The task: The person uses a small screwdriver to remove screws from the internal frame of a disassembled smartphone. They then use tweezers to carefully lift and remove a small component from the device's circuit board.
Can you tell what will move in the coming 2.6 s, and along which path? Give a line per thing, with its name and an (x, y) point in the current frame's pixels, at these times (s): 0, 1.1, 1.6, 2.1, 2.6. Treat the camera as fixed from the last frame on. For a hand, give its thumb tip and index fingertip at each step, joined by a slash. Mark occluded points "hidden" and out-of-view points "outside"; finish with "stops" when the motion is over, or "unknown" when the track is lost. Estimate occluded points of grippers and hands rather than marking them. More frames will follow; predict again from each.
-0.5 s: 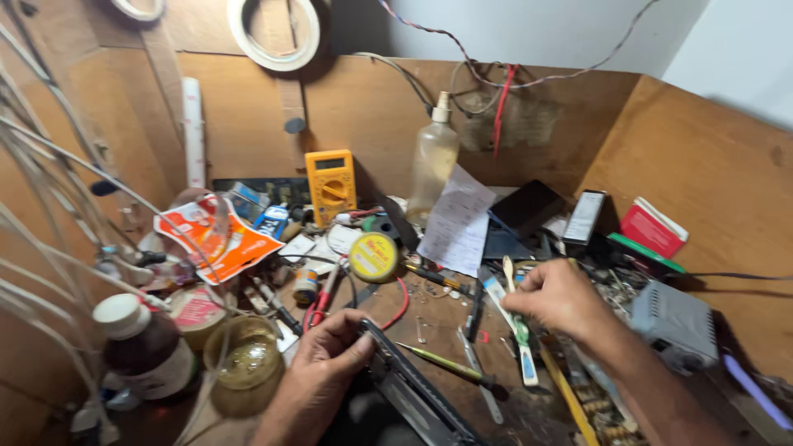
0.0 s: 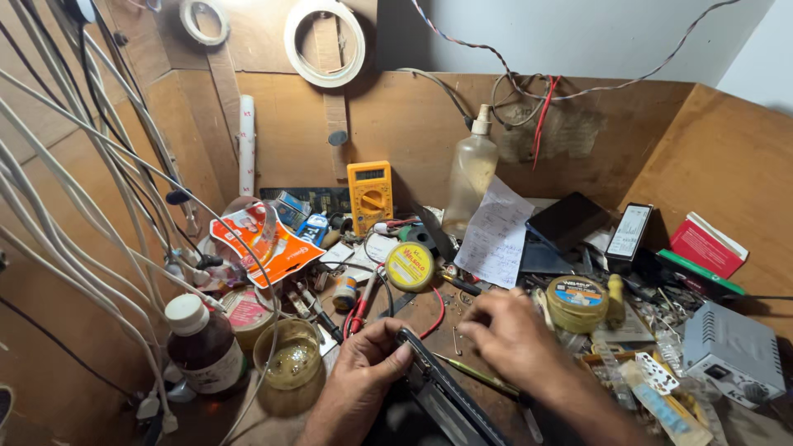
right hand: (464, 328)/(470, 316) (462, 311)/(466, 302) (411, 305)/(415, 303) (530, 329)/(557, 335) (502, 348)/(517, 344)

